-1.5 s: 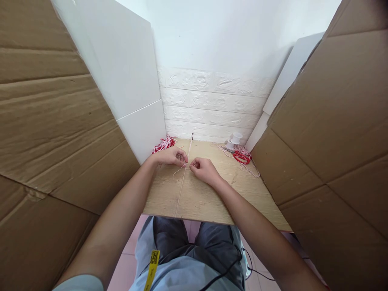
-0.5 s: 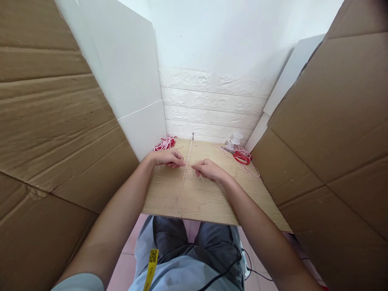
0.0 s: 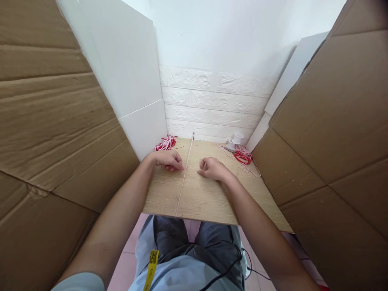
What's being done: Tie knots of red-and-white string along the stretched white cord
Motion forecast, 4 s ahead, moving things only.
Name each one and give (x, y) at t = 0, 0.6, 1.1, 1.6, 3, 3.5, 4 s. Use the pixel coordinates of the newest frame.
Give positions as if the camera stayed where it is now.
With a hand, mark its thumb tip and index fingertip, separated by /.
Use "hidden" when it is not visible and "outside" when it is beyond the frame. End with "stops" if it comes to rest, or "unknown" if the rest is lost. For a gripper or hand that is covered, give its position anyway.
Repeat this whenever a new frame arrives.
left hand: (184, 171)/(175, 171) (185, 171)/(177, 172) (184, 172)/(179, 172) (185, 172)/(177, 172) (179, 163)/(178, 163) (181, 157)/(180, 160) (183, 161)/(179, 164)
right hand: (200, 172)/(202, 169) (198, 189)/(194, 194) (193, 173)/(189, 171) (190, 177)/(187, 175) (190, 175)/(190, 175) (191, 172)/(190, 172) (193, 173)/(187, 169)

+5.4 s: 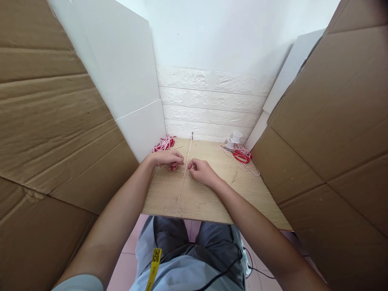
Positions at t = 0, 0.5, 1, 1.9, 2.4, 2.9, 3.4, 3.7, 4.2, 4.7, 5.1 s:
left hand: (184, 166)/(176, 166) (186, 170)/(183, 171) (181, 172)/(179, 173) (178, 169)/(176, 169) (178, 169)/(175, 168) (182, 173)/(178, 174) (183, 171)/(180, 173) (185, 175)/(185, 177) (186, 172)/(186, 175) (189, 162)/(188, 164) (190, 166)/(192, 164)

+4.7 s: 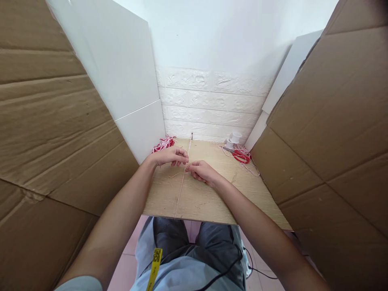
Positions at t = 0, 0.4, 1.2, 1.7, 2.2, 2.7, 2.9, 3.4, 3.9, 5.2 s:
left hand: (189, 162)/(187, 164) (190, 166)/(191, 165) (188, 167)/(187, 170) (185, 166)/(180, 170) (180, 167)/(178, 169) (178, 173)/(177, 174) (182, 167)/(182, 171) (185, 166)/(181, 171) (184, 166)/(180, 170) (183, 172)/(179, 173)
right hand: (186, 169)/(186, 172) (186, 166)/(188, 172) (189, 168)/(190, 170) (196, 171)/(197, 172) (203, 170)/(204, 173) (205, 166)/(208, 169) (199, 166)/(200, 164) (194, 162)/(197, 164) (194, 172)/(194, 176) (197, 178)/(194, 176)

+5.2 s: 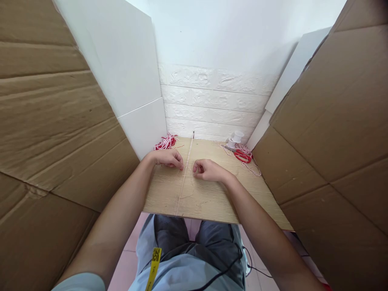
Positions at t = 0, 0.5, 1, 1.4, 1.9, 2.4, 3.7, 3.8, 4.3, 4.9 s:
right hand: (198, 177)/(195, 174) (195, 178)/(191, 173) (192, 174)/(187, 166) (196, 182)/(183, 170) (194, 177)/(184, 164) (191, 177)/(185, 159) (199, 183)/(192, 181) (200, 182)/(193, 180) (197, 181)/(194, 181) (197, 172)/(192, 169)

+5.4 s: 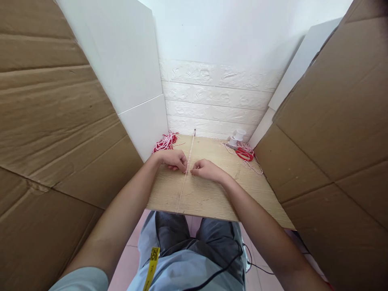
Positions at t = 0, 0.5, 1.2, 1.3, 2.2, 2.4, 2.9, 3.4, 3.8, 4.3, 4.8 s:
thin pale pink string: (187, 172) (187, 171) (187, 169) (187, 169) (186, 164) (186, 163) (186, 163) (186, 163) (186, 166) stops
left hand: (187, 174)/(183, 173) (187, 173)/(187, 172) (186, 172)/(185, 172) (186, 171)/(185, 171) (184, 157)/(179, 159) (184, 151)/(183, 156) (182, 154)/(182, 157) (182, 156)/(179, 160) (183, 162)/(180, 168) (183, 165)/(179, 170) (185, 167)/(179, 172)
right hand: (193, 172)/(195, 175) (188, 171)/(189, 172) (187, 165)/(189, 169) (187, 166)/(189, 169) (189, 171)/(190, 172) (190, 171)/(191, 172) (191, 164)/(195, 169) (191, 167)/(194, 171) (191, 170)/(188, 169) (189, 171)/(191, 175) (190, 170)/(192, 174)

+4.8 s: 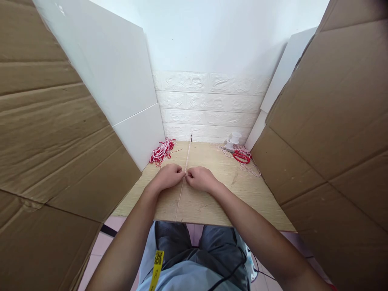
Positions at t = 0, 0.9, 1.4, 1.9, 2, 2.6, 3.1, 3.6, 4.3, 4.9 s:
left hand: (183, 173)/(177, 179) (180, 170)/(175, 176) (179, 171)/(175, 177) (181, 168)/(178, 176) (184, 166)/(180, 176) (187, 166)/(184, 172) (185, 167)/(183, 172) (184, 167)/(181, 173) (182, 169)/(177, 177) (184, 167)/(179, 176)
right hand: (188, 176)/(190, 181) (193, 174)/(195, 177) (194, 172)/(195, 176) (195, 171)/(196, 172) (194, 170)/(195, 170) (186, 172)/(185, 171) (187, 171)/(188, 172) stops

